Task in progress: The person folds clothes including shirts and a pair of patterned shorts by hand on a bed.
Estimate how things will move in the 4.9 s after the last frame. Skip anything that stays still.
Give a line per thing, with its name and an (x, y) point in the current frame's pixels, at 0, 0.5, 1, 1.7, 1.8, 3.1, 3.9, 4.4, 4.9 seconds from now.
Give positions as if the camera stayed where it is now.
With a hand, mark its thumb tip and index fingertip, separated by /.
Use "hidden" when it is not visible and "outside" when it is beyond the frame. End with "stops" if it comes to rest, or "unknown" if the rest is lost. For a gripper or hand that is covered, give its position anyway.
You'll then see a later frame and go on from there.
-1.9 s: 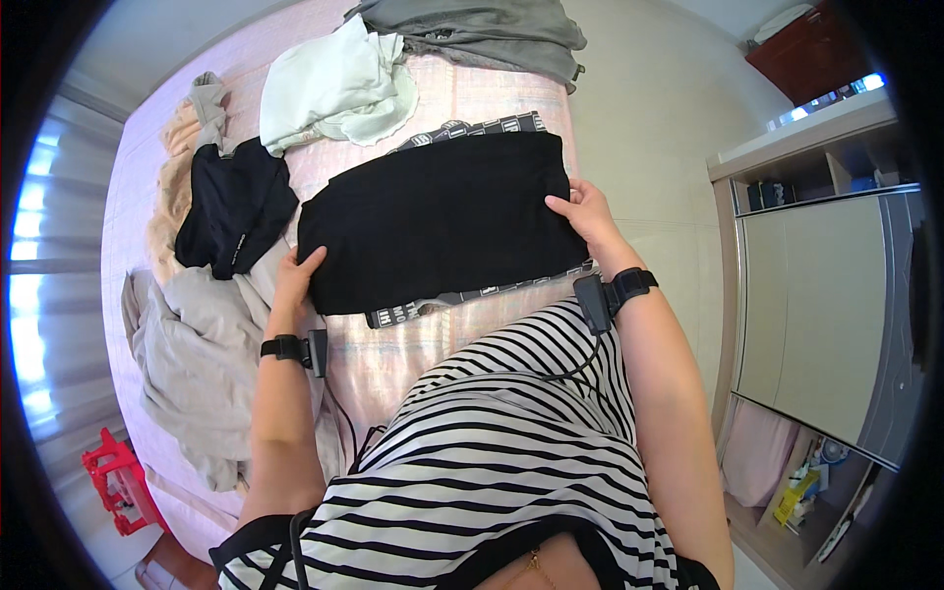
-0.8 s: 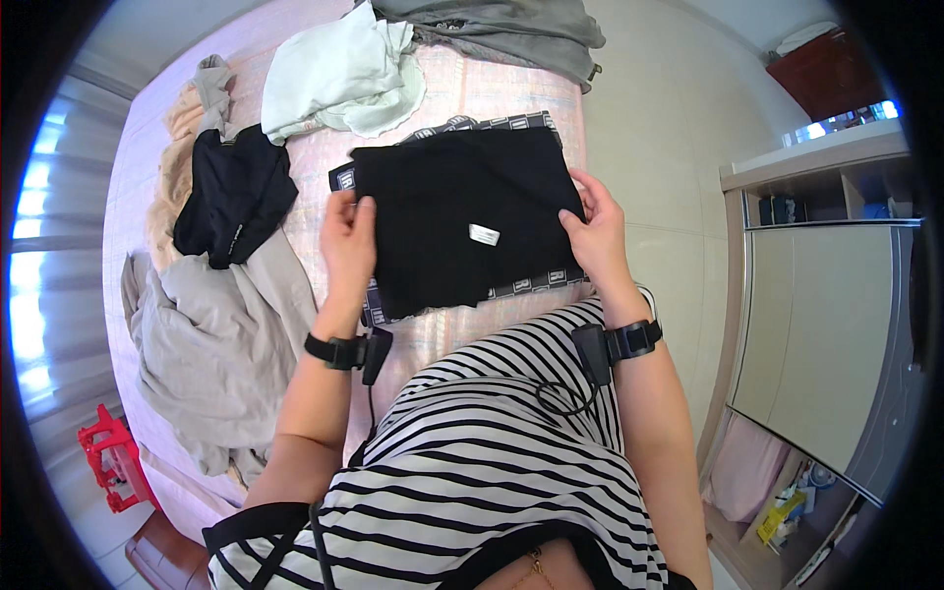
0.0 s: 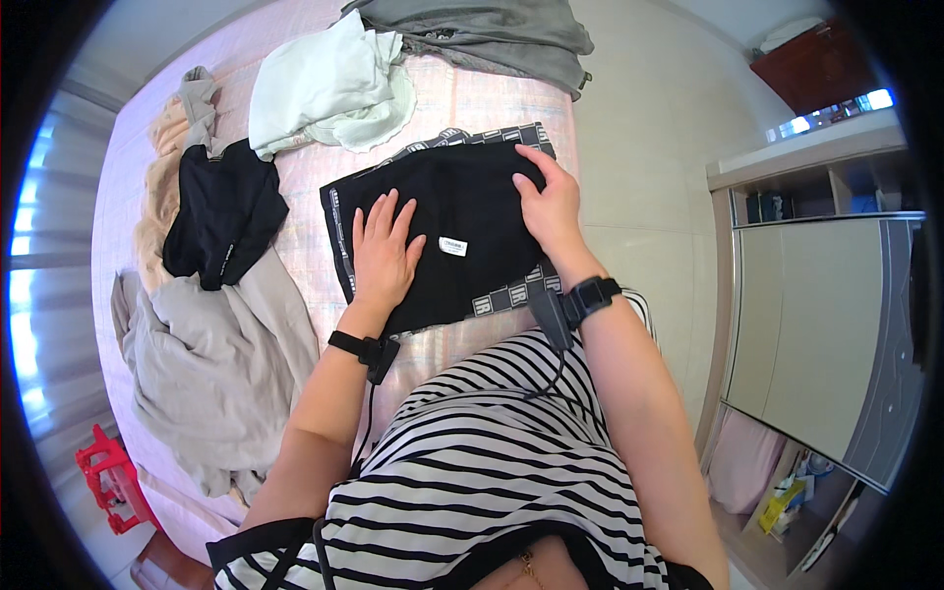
black garment with white tag: (447, 230) (434, 231) (481, 271) stops
black T-shirt with gold neck label: (218, 215) (218, 215) (230, 223) (347, 320) (423, 324) (644, 380) (802, 455) (673, 432) (680, 470)
left hand: (420, 236)/(412, 201) (316, 220)/(293, 196) (176, 238)/(179, 240) (157, 257)/(201, 220) (265, 243)/(349, 221) (603, 276)/(619, 243) (866, 407)/(892, 284) (702, 477)/(725, 443) (600, 431)/(640, 402)
right hand: (514, 179)/(520, 155) (549, 242)/(561, 216) (606, 283)/(602, 268) (521, 354)/(532, 268) (530, 361)/(527, 275) (742, 420)/(737, 426) unknown

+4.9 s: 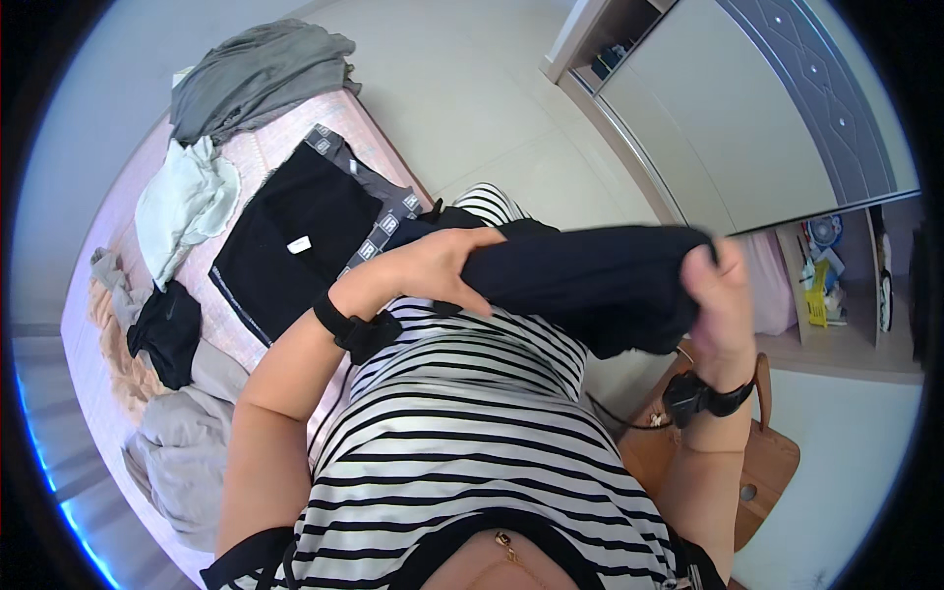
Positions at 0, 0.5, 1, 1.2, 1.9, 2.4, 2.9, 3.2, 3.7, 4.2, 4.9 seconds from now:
black T-shirt with gold neck label: (583, 280) (666, 256) (669, 91) (688, 115) (449, 276) (459, 261) (479, 273) (496, 256) (644, 130) (597, 70) (576, 56)
left hand: (485, 303)/(505, 253) (408, 238)/(408, 220) outside (131, 59)/(135, 25) (218, 277)/(220, 242) (264, 250)/(270, 243) (240, 229)/(244, 210) (213, 191)/(227, 180) (130, 39)/(158, 10) unknown
right hand: (683, 256)/(659, 244) (898, 264)/(888, 234) unknown

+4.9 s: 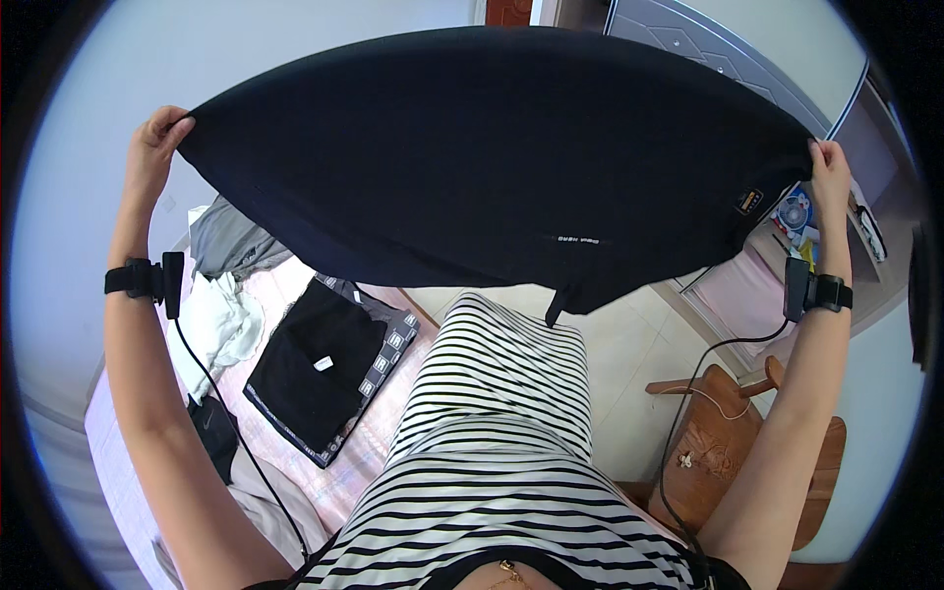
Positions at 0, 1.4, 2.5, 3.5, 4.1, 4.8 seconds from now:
black T-shirt with gold neck label: (494, 170) (601, 340) (522, 238) (524, 423) (511, 381) (509, 382)
left hand: (187, 121)/(185, 123) (529, 427)/(527, 422) (353, 112)/(339, 96) (370, 480)/(356, 465) (446, 291)/(445, 292) (457, 353)/(446, 349)
right hand: (806, 140)/(810, 144) (657, 95)/(632, 121) (707, 167)/(706, 158) (689, 445)/(690, 439) (603, 329)/(599, 328) (596, 381)/(591, 388)

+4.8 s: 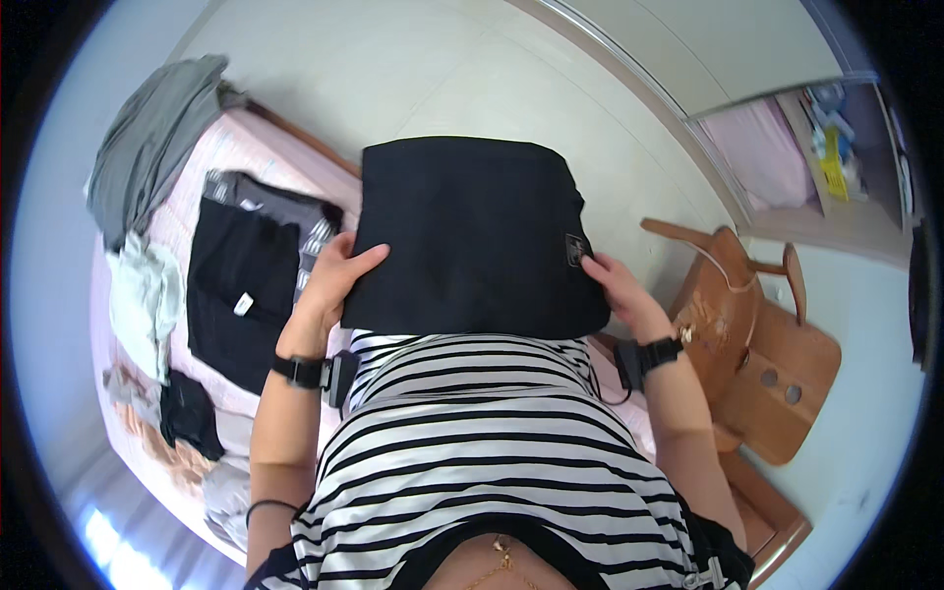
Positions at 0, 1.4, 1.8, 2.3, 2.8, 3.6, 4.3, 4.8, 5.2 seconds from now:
black T-shirt with gold neck label: (472, 239) (194, 342) (226, 294) stops
black garment with Nike logo: (190, 413) (190, 413) (188, 412) (150, 413) (407, 283) (458, 282) (462, 320) (475, 330) (489, 357)
left hand: (387, 246)/(377, 230) (258, 383)/(239, 365) (216, 420)/(199, 429) (149, 452)/(129, 426) (279, 351)/(268, 336) (407, 203)/(404, 182) (450, 290)/(480, 246) (414, 293)/(403, 264) (414, 331)/(415, 304)
right hand: (582, 254)/(576, 253) (327, 202)/(301, 173) (358, 170)/(346, 145) (318, 281)/(278, 203) (559, 256)/(550, 237) (535, 262)/(545, 235) (540, 310)/(493, 252) (558, 316)/(544, 240) (521, 368)/(530, 345)

